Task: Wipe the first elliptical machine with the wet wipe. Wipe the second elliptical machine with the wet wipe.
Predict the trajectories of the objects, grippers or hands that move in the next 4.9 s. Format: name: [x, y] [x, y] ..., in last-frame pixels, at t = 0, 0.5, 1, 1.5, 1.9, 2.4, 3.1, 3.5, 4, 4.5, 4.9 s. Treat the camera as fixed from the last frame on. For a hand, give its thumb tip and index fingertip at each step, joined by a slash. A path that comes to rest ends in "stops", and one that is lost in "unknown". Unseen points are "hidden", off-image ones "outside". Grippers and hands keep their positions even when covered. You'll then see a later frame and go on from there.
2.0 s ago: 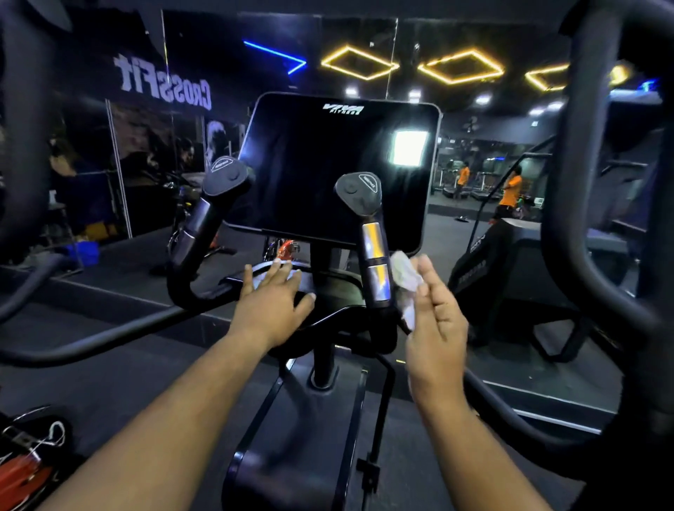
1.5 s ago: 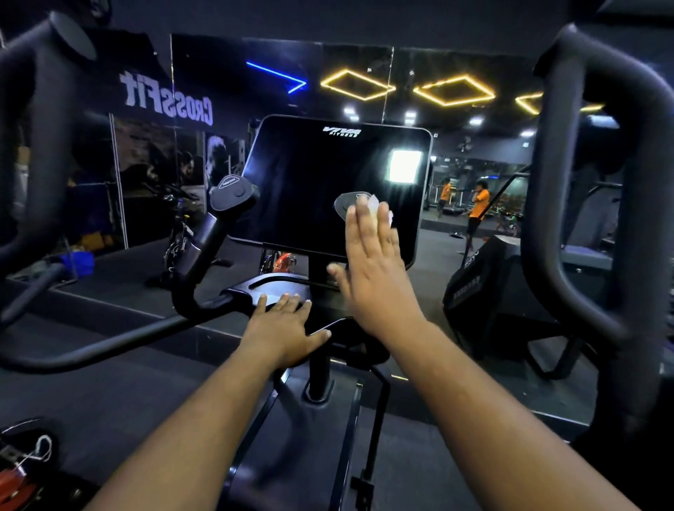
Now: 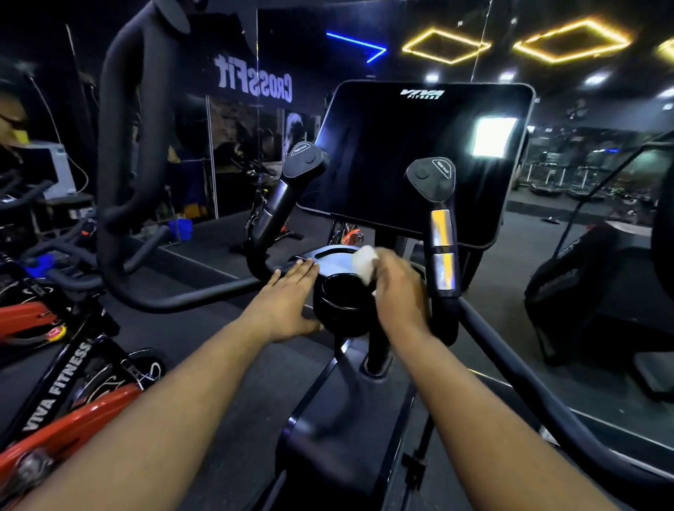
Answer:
white wet wipe: [364, 263] [357, 278] [327, 286] [349, 288] [364, 295] [332, 351] outside outside hidden hidden hidden
left hand: [324, 324]/[315, 258] [328, 330]/[316, 255] [329, 331]/[322, 259] [333, 336]/[327, 263] [332, 343]/[319, 267] [343, 353]/[314, 291] outside outside unknown
right hand: [381, 267]/[368, 257] [334, 283]/[352, 276] [336, 326]/[320, 297] [313, 342]/[348, 287] [336, 312]/[371, 276] [345, 351]/[332, 335] outside outside unknown

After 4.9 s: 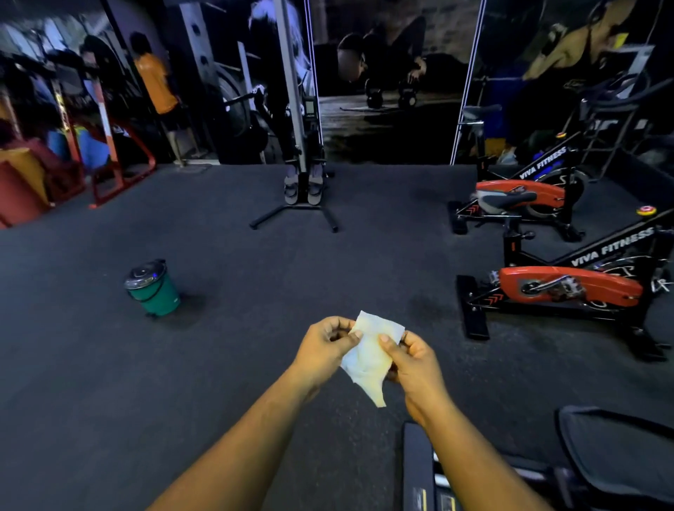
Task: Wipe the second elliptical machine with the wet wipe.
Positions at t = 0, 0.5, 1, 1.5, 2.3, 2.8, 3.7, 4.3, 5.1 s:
white wet wipe: [371, 354] [348, 245] [402, 200] [510, 177] outside outside outside outside outside
left hand: [358, 333]/[360, 330] [340, 240]/[345, 240] [396, 194]/[403, 191] [499, 171]/[508, 171] outside outside outside outside outside
right hand: [382, 339]/[380, 335] [356, 241]/[354, 238] [405, 197]/[412, 200] [511, 181]/[515, 176] outside outside outside unknown

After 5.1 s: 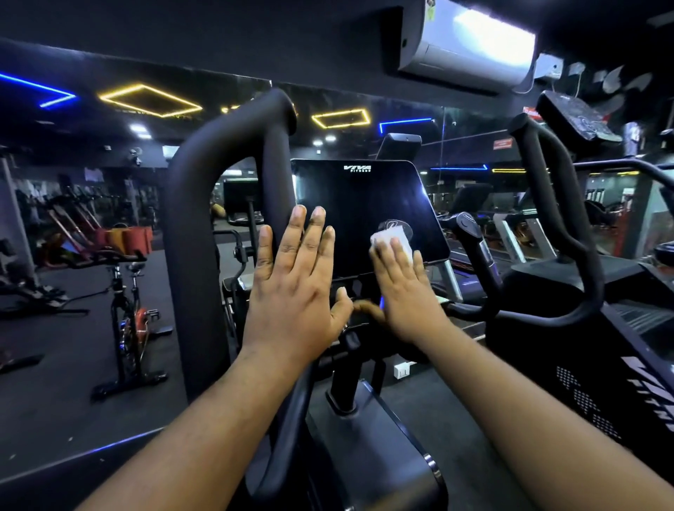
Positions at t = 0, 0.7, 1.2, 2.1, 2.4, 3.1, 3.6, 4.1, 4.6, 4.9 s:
white wet wipe: [391, 241] [392, 280] [370, 288] [375, 280] [374, 264] [366, 301] [380, 344] [388, 273] [368, 333] [362, 313]
right hand: [357, 302]/[377, 250] [358, 316]/[389, 280] [369, 287]/[378, 277] [362, 354]/[368, 306] [357, 336]/[368, 290] [376, 284]/[364, 297] [368, 344]/[369, 331] [388, 307]/[390, 271] [369, 378]/[346, 357] [381, 343]/[355, 322]

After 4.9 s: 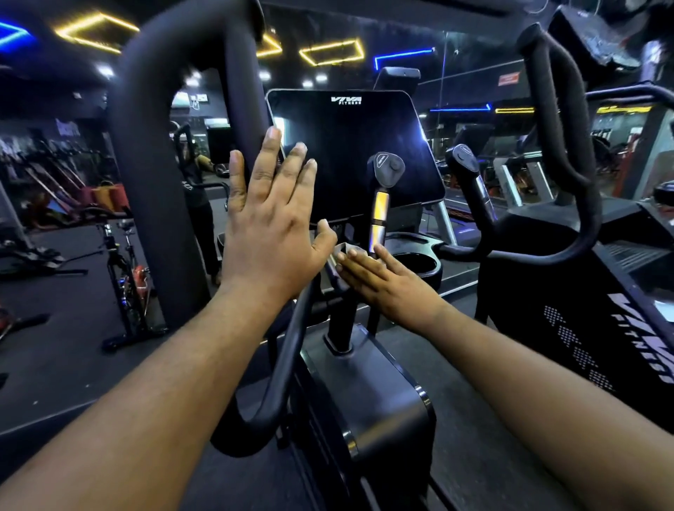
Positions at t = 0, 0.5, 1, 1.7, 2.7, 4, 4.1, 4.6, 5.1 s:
white wet wipe: [351, 252] [351, 251] outside [226, 3] outside [210, 124] [231, 160] [239, 189] [247, 132]
left hand: [319, 216]/[299, 157] [325, 241]/[305, 169] [186, 145]/[123, 26] [168, 148]/[112, 40] [170, 153]/[85, 31] [197, 255]/[134, 151] [190, 253]/[122, 148] [235, 204]/[219, 199] [199, 160]/[184, 108]
right hand: [370, 281]/[344, 261] [378, 271]/[355, 240] [280, 13]/outside [263, 97]/[221, 27] [219, 62]/outside [255, 150]/[223, 89] [277, 185]/[238, 138] [266, 202]/[267, 147] [259, 111]/[249, 110]

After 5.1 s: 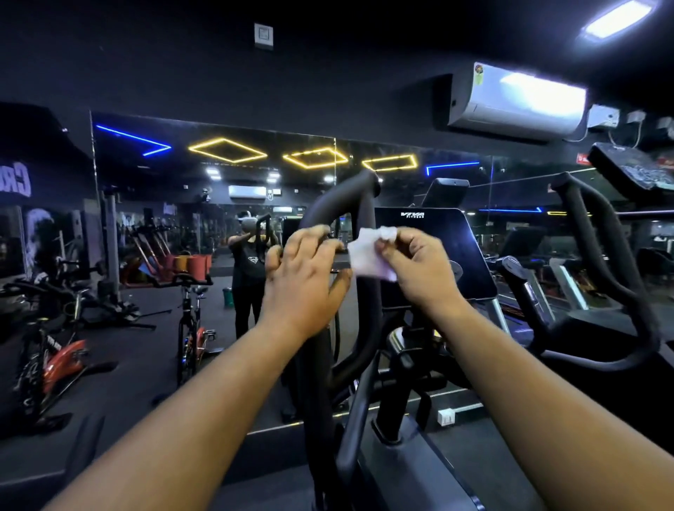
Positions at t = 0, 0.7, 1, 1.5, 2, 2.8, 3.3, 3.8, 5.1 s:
white wet wipe: [372, 253] [362, 280] [361, 208] [358, 317] [353, 351] [375, 292] [368, 289] [369, 257] [343, 183]
left hand: [348, 267]/[340, 239] [337, 293]/[328, 238] [335, 295]/[329, 238] [333, 292]/[328, 237] [332, 294]/[329, 239] [330, 294]/[329, 240] [329, 294]/[330, 240] [331, 295]/[330, 241] [306, 333]/[274, 263]
right hand: [381, 243]/[374, 241] [373, 309]/[353, 296] [374, 232]/[356, 212] [365, 347]/[345, 327] [335, 403]/[340, 351] [358, 289]/[361, 295] [358, 278]/[359, 276] [356, 265]/[381, 230] [338, 209]/[323, 183]

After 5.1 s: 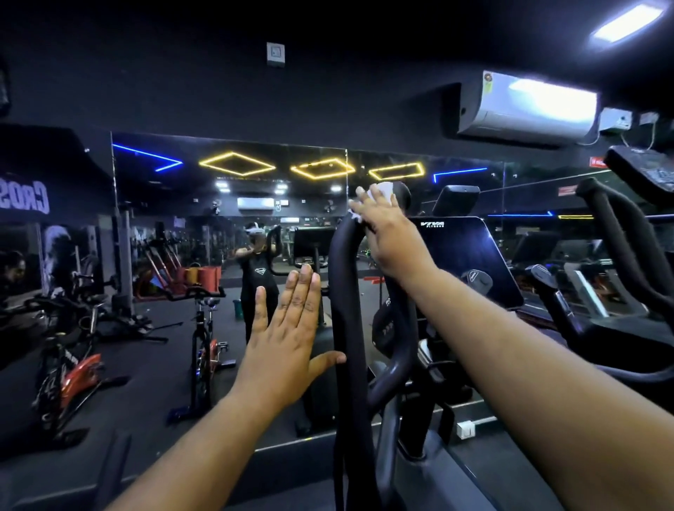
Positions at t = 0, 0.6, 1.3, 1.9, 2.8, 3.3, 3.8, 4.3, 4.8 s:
white wet wipe: [375, 197] [360, 405] [372, 453] outside [282, 496] [331, 441] [356, 421] [361, 426] [314, 435]
left hand: [345, 351]/[310, 279] [349, 405]/[352, 345] [334, 391]/[341, 339] outside [276, 487]/[277, 496] [330, 436]/[331, 439] [358, 417]/[358, 421] [361, 411]/[372, 422] [325, 428]/[324, 438]
right hand: [370, 224]/[355, 198] [356, 456]/[335, 431] [373, 506]/[348, 476] outside outside/[292, 500] [336, 449]/[333, 444] [356, 427]/[354, 419] [374, 424]/[376, 428] [327, 423]/[325, 437]

